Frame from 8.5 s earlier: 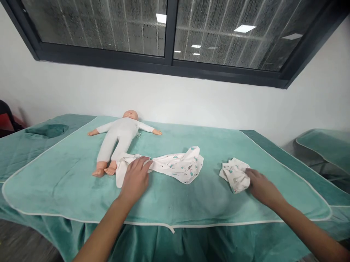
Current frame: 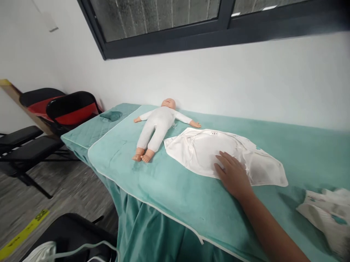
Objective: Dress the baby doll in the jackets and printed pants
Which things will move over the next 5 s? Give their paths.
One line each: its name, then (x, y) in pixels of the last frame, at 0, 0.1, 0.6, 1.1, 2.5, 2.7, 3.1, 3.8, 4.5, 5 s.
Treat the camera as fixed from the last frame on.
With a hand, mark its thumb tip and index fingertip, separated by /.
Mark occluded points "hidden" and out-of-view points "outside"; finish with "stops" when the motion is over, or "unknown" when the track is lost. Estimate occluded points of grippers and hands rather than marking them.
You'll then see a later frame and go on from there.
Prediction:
right hand: (217, 165)/(216, 157) (218, 166)/(216, 158) (267, 150)/(274, 146) (265, 137)/(259, 140) (278, 146)/(285, 146) (283, 148)/(287, 144) (227, 141)/(225, 135) (225, 140)/(229, 133) (224, 143)/(221, 137) (240, 179)/(235, 175)

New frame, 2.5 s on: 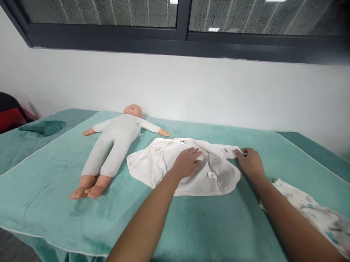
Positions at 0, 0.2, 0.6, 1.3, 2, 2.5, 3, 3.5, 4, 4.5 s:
white printed baby jacket: (189, 171) (189, 171) (185, 169) (187, 167) (186, 167) (189, 167) (188, 168) (186, 169) (184, 169) (180, 172)
left hand: (200, 161)/(202, 153) (201, 162)/(204, 156) (195, 159)/(199, 154) (182, 147)/(179, 137) (181, 149)/(179, 145) (185, 153)/(183, 147) (183, 151)/(179, 146) (178, 150)/(175, 146) (177, 157)/(169, 150) (155, 204)/(162, 191)
right hand: (235, 151)/(240, 150) (239, 152)/(241, 148) (196, 153)/(193, 146) (194, 151)/(197, 142) (193, 154)/(190, 148) (212, 194)/(207, 190) (210, 196)/(214, 200) (182, 150)/(186, 142) (182, 152)/(187, 144) (177, 159)/(173, 152)

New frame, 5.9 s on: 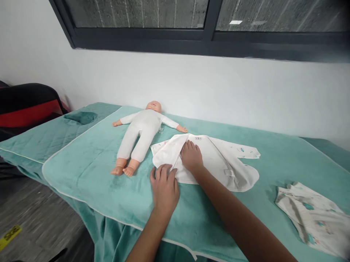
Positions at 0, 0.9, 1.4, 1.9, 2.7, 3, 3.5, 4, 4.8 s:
left hand: (172, 178)/(178, 172) (175, 180)/(180, 179) (175, 179)/(179, 180) (175, 179)/(179, 179) (174, 179)/(179, 180) (174, 179)/(179, 180) (174, 180)/(179, 180) (174, 179)/(179, 179) (133, 133)/(130, 126)
right hand: (183, 149)/(185, 142) (179, 177)/(178, 162) (178, 186)/(177, 170) (177, 193)/(175, 176) (176, 194)/(175, 177) (176, 194)/(175, 177) (176, 194)/(175, 177) (177, 195)/(175, 177) (148, 116)/(152, 114)

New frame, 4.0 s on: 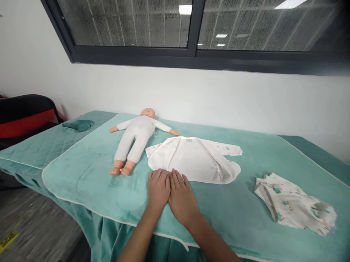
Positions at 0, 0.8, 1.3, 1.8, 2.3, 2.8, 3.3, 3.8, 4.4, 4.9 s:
white printed baby jacket: (191, 160) (191, 160) (191, 160) (191, 160) (191, 160) (191, 160) (179, 168) (179, 167) (178, 165) (179, 164)
baby doll: (139, 130) (137, 131) (142, 131) (187, 137) (198, 148) (198, 151) (195, 151) (198, 150) (200, 151) (201, 152)
left hand: (166, 176)/(171, 177) (130, 138)/(127, 132) (130, 126)/(135, 125) (180, 136)/(174, 130) (192, 152)/(183, 145) (181, 155)/(184, 152) (172, 147)/(171, 146) unknown
right hand: (169, 190)/(168, 175) (143, 123)/(147, 121) (146, 117)/(153, 121) (186, 116)/(191, 122) (197, 129)/(197, 131) (168, 147)/(168, 144) (167, 139)/(169, 138) (170, 140)/(172, 140) (171, 143)/(175, 144) (211, 135)/(211, 137)

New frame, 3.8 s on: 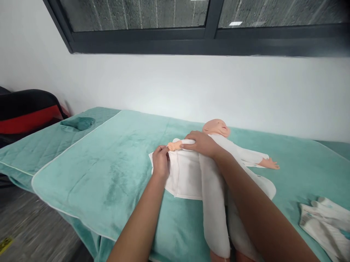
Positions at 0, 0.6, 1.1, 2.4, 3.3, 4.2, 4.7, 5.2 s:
white printed baby jacket: (190, 177) (190, 176) (190, 174) (188, 166) (197, 150) (201, 163) (194, 163) (193, 162)
baby doll: (220, 162) (220, 162) (220, 162) (208, 160) stops
right hand: (181, 146)/(184, 145) (181, 148)/(186, 149) (235, 140)/(233, 142) (221, 147)/(225, 142) (220, 148)/(226, 141) (219, 148)/(225, 141) (223, 147)/(225, 143) (221, 145)/(213, 142)

